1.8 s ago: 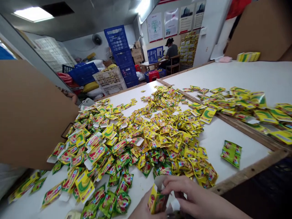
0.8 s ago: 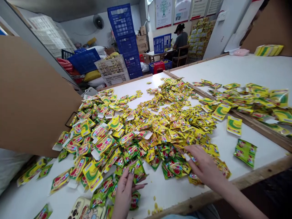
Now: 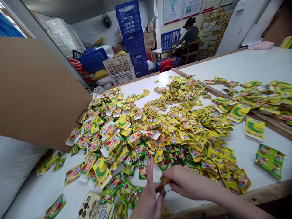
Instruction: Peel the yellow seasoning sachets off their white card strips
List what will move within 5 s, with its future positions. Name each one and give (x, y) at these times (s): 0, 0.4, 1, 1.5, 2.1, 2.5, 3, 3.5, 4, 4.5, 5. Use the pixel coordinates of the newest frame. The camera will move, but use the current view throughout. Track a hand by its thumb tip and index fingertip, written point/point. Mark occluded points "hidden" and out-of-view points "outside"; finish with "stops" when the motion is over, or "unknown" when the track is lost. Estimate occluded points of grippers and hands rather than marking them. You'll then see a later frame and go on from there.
yellow-green card box: (136, 136) (136, 137) (147, 162) (162, 188) (174, 195) (267, 107) hidden hidden hidden hidden hidden
yellow-green card box: hidden hidden hidden hidden hidden hidden (152, 134) (152, 134) (152, 134) (150, 138) (155, 171)
bunch of seasoning sachets: (163, 184) (173, 177) (181, 151) (166, 170) hidden hidden hidden hidden hidden hidden hidden
bunch of seasoning sachets: hidden hidden hidden hidden hidden hidden (192, 156) (180, 178) (181, 172) (192, 172) (183, 155)
left hand: (166, 195)/(148, 163) (138, 137)/(134, 130) (150, 160)/(149, 153) (175, 190)/(167, 184) (190, 218)/(176, 173) (153, 169)/(154, 168) (191, 194)/(189, 178) (172, 174)/(177, 172) (169, 160)/(174, 161) (152, 142)/(152, 133) (163, 174)/(161, 168)
right hand: (173, 185)/(165, 187) (179, 178)/(173, 181) (182, 153)/(183, 149) (175, 173)/(165, 178) (186, 192)/(182, 201) (229, 156)/(220, 146) (202, 159)/(194, 155) (189, 175)/(189, 178) (182, 172)/(180, 170) (193, 169)/(191, 173) (183, 156)/(183, 156)

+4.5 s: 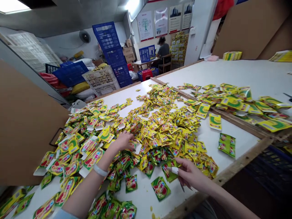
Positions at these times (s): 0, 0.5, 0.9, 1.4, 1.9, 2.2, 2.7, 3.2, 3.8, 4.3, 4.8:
yellow-green card box: (134, 146) (136, 178) (146, 186) (149, 190) (199, 114) hidden hidden hidden hidden hidden hidden
yellow-green card box: hidden hidden hidden hidden hidden hidden hidden hidden hidden (154, 154) (148, 171)
bunch of seasoning sachets: (170, 170) (157, 155) (149, 173) hidden hidden hidden hidden hidden hidden hidden hidden
bunch of seasoning sachets: hidden hidden hidden hidden (176, 168) (176, 168) (176, 174) (158, 189) (166, 162) (163, 166) (154, 169)
left hand: (135, 150)/(135, 141) (143, 179)/(142, 174) (159, 191)/(155, 188) (159, 199)/(156, 178) (151, 177)/(153, 171) (144, 176)/(145, 175) (158, 188)/(156, 186) (162, 201)/(160, 184) (145, 142)/(139, 134) (142, 156)/(144, 151) unknown
right hand: (170, 167)/(170, 171) (156, 156)/(158, 157) (158, 172)/(147, 178) (159, 181)/(153, 191) (203, 128)/(200, 118) (192, 169)/(186, 162) (182, 169)/(175, 169) (169, 182)/(158, 186) (167, 166)/(163, 161) (165, 167)/(160, 163) (155, 172)/(154, 166)

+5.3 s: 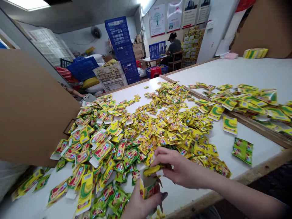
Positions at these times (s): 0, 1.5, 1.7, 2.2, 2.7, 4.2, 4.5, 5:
yellow-green card box: hidden hidden hidden hidden hidden (150, 181) (149, 189) (172, 187)
bunch of seasoning sachets: hidden hidden (149, 159) (141, 170) (145, 166) (152, 166) (150, 171) hidden
left hand: (164, 193)/(156, 185) (133, 163)/(136, 150) (130, 166)/(135, 156) (134, 166)/(141, 165) (145, 171)/(146, 172) (162, 188)/(155, 182) (161, 200)/(158, 196) (180, 207)/(171, 174)
right hand: (163, 170)/(151, 172) (183, 140)/(178, 129) (153, 161)/(148, 159) (147, 166)/(145, 167) (150, 171)/(146, 164) (161, 166)/(155, 173) (161, 168)/(155, 173) (188, 171)/(185, 175)

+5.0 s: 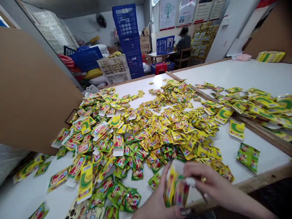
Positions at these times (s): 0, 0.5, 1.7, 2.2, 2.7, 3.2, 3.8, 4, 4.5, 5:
yellow-green card box: (118, 144) (118, 144) (118, 144) (119, 141) (125, 155) (144, 183) (151, 187) (153, 185) (153, 187) hidden
bunch of seasoning sachets: hidden (152, 160) (155, 176) (159, 185) (159, 179) (161, 170) (153, 168) (151, 175) hidden hidden
left hand: (184, 208)/(174, 173) (156, 180)/(152, 180) (139, 159)/(139, 147) (113, 144)/(121, 139) (126, 153)/(125, 148) (155, 179)/(153, 178) (164, 184)/(156, 183) (166, 186)/(157, 181) (165, 186)/(161, 169) (126, 159)/(123, 155)
right hand: (194, 173)/(190, 177) (161, 163)/(156, 158) (162, 170)/(153, 170) (166, 180)/(161, 181) outside (159, 162)/(158, 169) (160, 159)/(157, 165) (160, 172)/(151, 176) (161, 180)/(154, 181) (221, 127)/(227, 113)

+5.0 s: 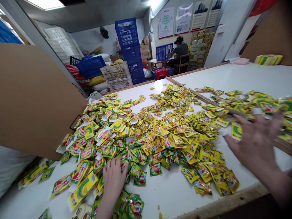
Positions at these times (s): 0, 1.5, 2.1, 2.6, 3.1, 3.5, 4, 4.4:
yellow-green card box: hidden (102, 183) (117, 177) (136, 167) (143, 172) (139, 174) (141, 181) (147, 187)
bunch of seasoning sachets: hidden (140, 178) (157, 179) (150, 172) (150, 150) (149, 156) (150, 153) (149, 167)
left hand: (128, 163)/(125, 160) (135, 170)/(134, 160) (123, 179)/(115, 164) (140, 174)/(123, 157) (149, 177)/(146, 172) (142, 169)/(139, 160) (147, 176)/(150, 174) (159, 184)/(154, 179)
right hand: (220, 130)/(224, 116) (141, 179)/(136, 172) (161, 178)/(157, 177) (152, 169)/(153, 167) (158, 153)/(157, 145) (153, 153)/(155, 147) (153, 151)/(156, 146) (160, 164)/(148, 165)

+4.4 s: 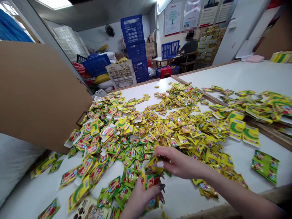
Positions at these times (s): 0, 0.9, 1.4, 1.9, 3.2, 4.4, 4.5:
yellow-green card box: (151, 186) (217, 119) hidden hidden hidden hidden hidden
yellow-green card box: hidden hidden hidden hidden (138, 173) (161, 197) (160, 200)
bunch of seasoning sachets: hidden hidden (153, 169) (146, 168) (157, 155) (159, 178) (159, 183)
left hand: (163, 184)/(158, 178) (144, 168)/(143, 162) (141, 168)/(139, 170) (139, 163)/(140, 166) (143, 175)/(141, 165) (174, 207)/(171, 210) (172, 204)/(170, 201)
right hand: (165, 163)/(153, 163) (222, 129)/(217, 121) (157, 169)/(154, 168) (149, 166)/(155, 166) (156, 158)/(156, 152) (172, 177)/(167, 181) (170, 181)/(166, 188)

